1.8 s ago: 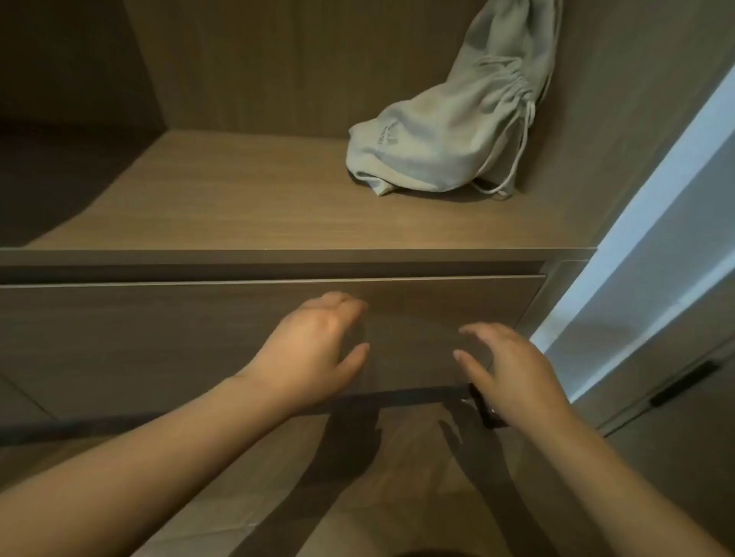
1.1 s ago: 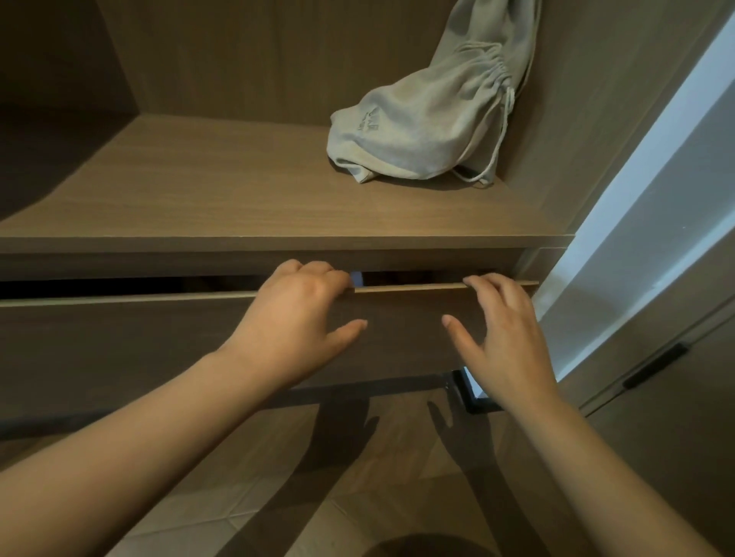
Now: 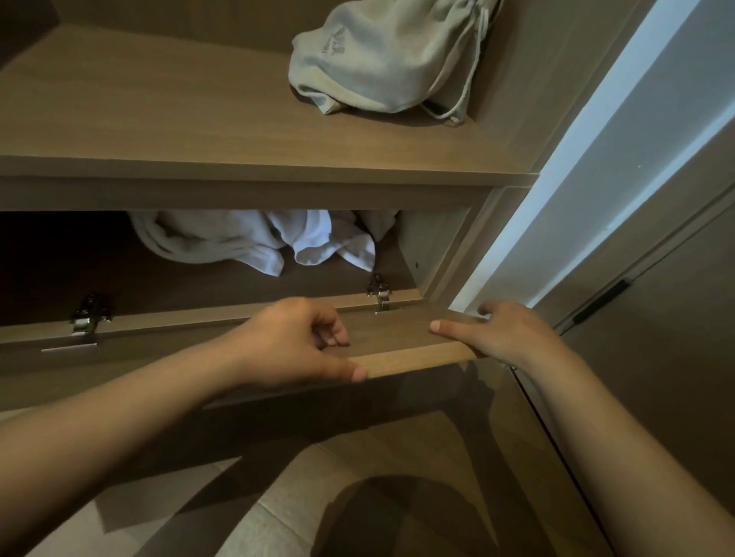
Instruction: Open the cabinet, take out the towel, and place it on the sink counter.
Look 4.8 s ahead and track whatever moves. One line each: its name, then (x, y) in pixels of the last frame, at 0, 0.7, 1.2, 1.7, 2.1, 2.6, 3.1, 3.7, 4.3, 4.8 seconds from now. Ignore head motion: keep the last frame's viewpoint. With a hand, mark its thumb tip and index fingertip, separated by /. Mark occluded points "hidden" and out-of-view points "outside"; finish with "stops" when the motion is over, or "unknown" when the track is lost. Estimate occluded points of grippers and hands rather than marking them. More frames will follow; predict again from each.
wooden drop-down cabinet door: (218, 356) (238, 409) (238, 408) (240, 404) (225, 405) stops
white towel: (262, 235) (262, 235) (262, 235) (262, 235) (262, 235) (262, 235) (259, 235) (253, 251) (258, 248) (269, 256)
left hand: (368, 372)/(352, 343) (330, 415)/(331, 352) (317, 423)/(325, 353) (314, 421)/(323, 355) (266, 360)/(259, 319) (219, 297)/(210, 276) (215, 290)/(214, 276) (234, 307)/(219, 279) (226, 272)/(165, 235) (216, 277)/(168, 251)
right hand: (429, 319)/(471, 309) (419, 407)/(449, 391) (411, 408)/(446, 393) (411, 407)/(443, 379) (333, 339)/(343, 306) (305, 345)/(319, 308) (307, 349)/(318, 308) (339, 339)/(346, 308) (314, 340)/(321, 303) (300, 272)/(334, 236)

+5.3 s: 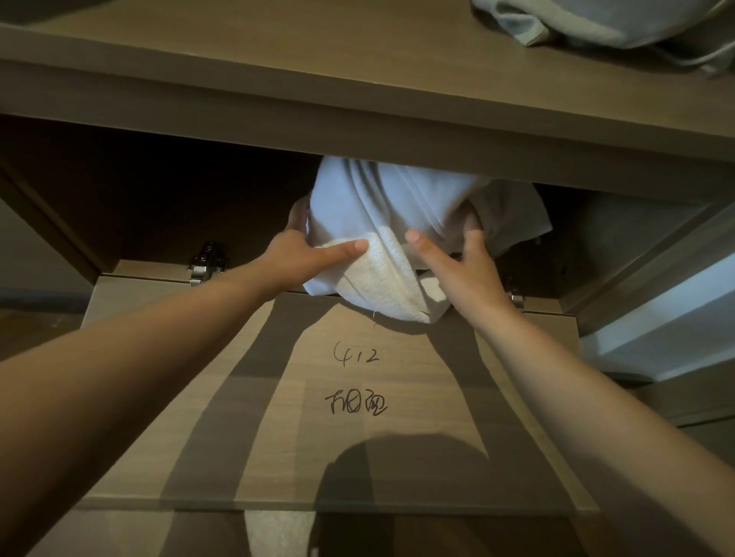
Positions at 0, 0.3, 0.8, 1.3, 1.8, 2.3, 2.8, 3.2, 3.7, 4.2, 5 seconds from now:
white towel: (402, 230) (424, 248) (437, 285) (438, 290) (440, 291) (426, 307) (420, 303) (414, 301) (422, 316) (482, 333) hidden
left hand: (361, 244)/(315, 194) (400, 292)/(354, 238) (411, 363)/(361, 317) (420, 223)/(347, 188) (439, 240)/(380, 224) (389, 242)/(355, 261) (405, 241)/(355, 238) (405, 245)/(357, 246) (418, 265)/(393, 255) (466, 295)/(424, 297) unknown
right hand: (412, 230)/(463, 204) (448, 235)/(470, 230) (463, 326)/(499, 259) (535, 316)/(520, 321) (528, 246)/(484, 250) (537, 293)/(495, 294) (561, 289)/(564, 279) (497, 240)/(472, 243) (481, 282)/(463, 272) (552, 320)/(522, 326) unknown

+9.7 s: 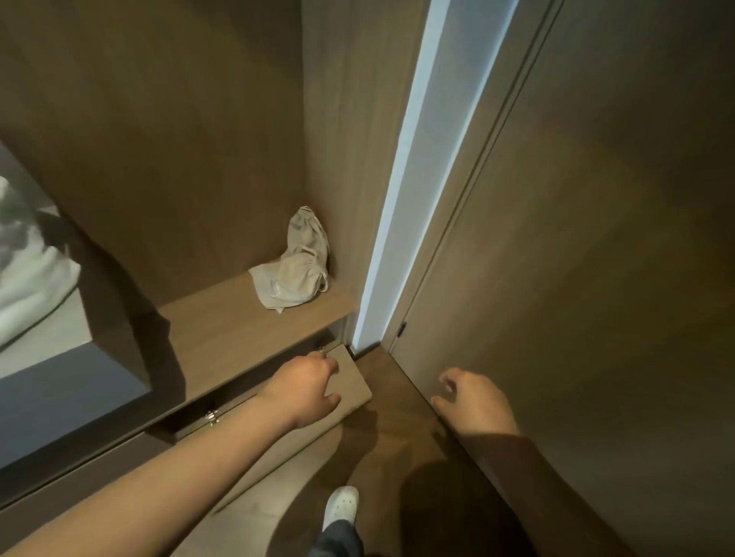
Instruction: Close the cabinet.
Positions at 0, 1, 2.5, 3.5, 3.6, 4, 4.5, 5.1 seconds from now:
wooden drop-down cabinet door: (287, 436) (287, 436) (287, 436) (280, 420) (281, 420) (284, 418) (290, 415) (289, 409)
left hand: (344, 391)/(339, 364) (349, 352)/(338, 345) (348, 405)/(342, 394) (350, 415)/(341, 401) (351, 416)/(342, 400) (352, 413)/(345, 390) (350, 409)/(349, 391) (347, 397)/(345, 383)
right hand: (430, 393)/(438, 375) (392, 337)/(391, 329) (368, 393)/(368, 381) (364, 393)/(366, 393) (364, 390)/(367, 393) (367, 385)/(369, 389) (372, 401)/(363, 379) (368, 384)/(361, 377)

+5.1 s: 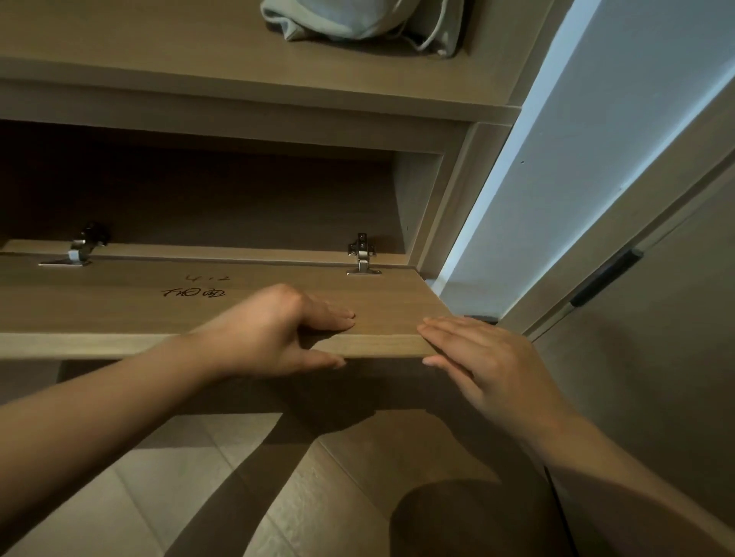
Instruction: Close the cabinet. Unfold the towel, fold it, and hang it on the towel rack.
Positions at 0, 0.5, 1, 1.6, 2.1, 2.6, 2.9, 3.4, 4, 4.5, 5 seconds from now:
wooden drop-down cabinet door: (195, 304) (201, 248) (202, 219) (204, 207) (200, 219) stops
left hand: (341, 358)/(360, 317) (338, 238)/(352, 212) (347, 174)/(309, 73) (332, 154)/(313, 81) (315, 145)/(308, 72) (318, 153)/(305, 79) (318, 105)/(312, 57) unknown
right hand: (426, 361)/(416, 330) (434, 248)/(426, 226) (431, 174)/(454, 87) (419, 147)/(443, 94) (418, 144)/(443, 93) (427, 149)/(448, 99) (428, 143)/(439, 90) unknown

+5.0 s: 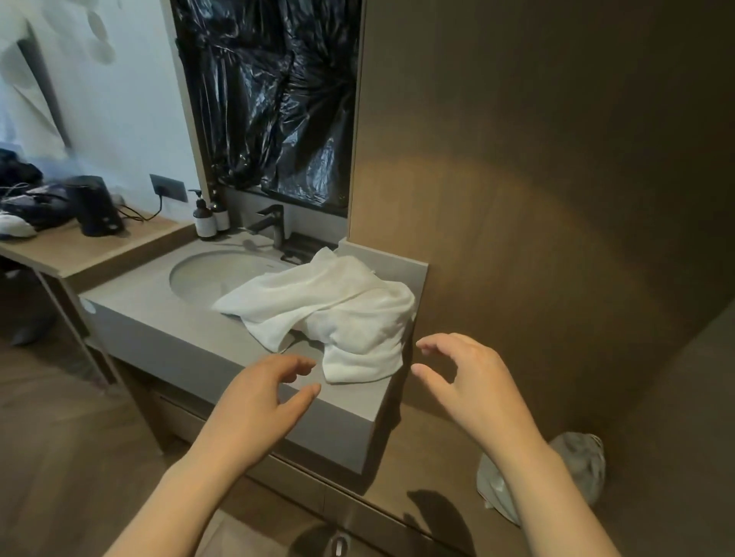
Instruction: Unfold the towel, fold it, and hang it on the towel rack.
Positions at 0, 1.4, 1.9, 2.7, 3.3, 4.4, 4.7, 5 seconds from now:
white towel: (331, 310) (331, 310) (331, 310) (335, 324) (338, 323) (339, 333) stops
left hand: (322, 382)/(321, 360) (289, 284)/(293, 276) (284, 312)/(289, 306) (293, 289)/(283, 299) (299, 268)/(285, 272) (308, 295)/(316, 281) (294, 307)/(300, 292) (300, 298)/(292, 299)
right hand: (410, 363)/(411, 338) (337, 285)/(341, 281) (316, 316)/(326, 312) (333, 308)/(352, 293) (337, 295)/(346, 293) (355, 301)/(375, 296) (354, 312)/(383, 327) (355, 296)/(378, 309)

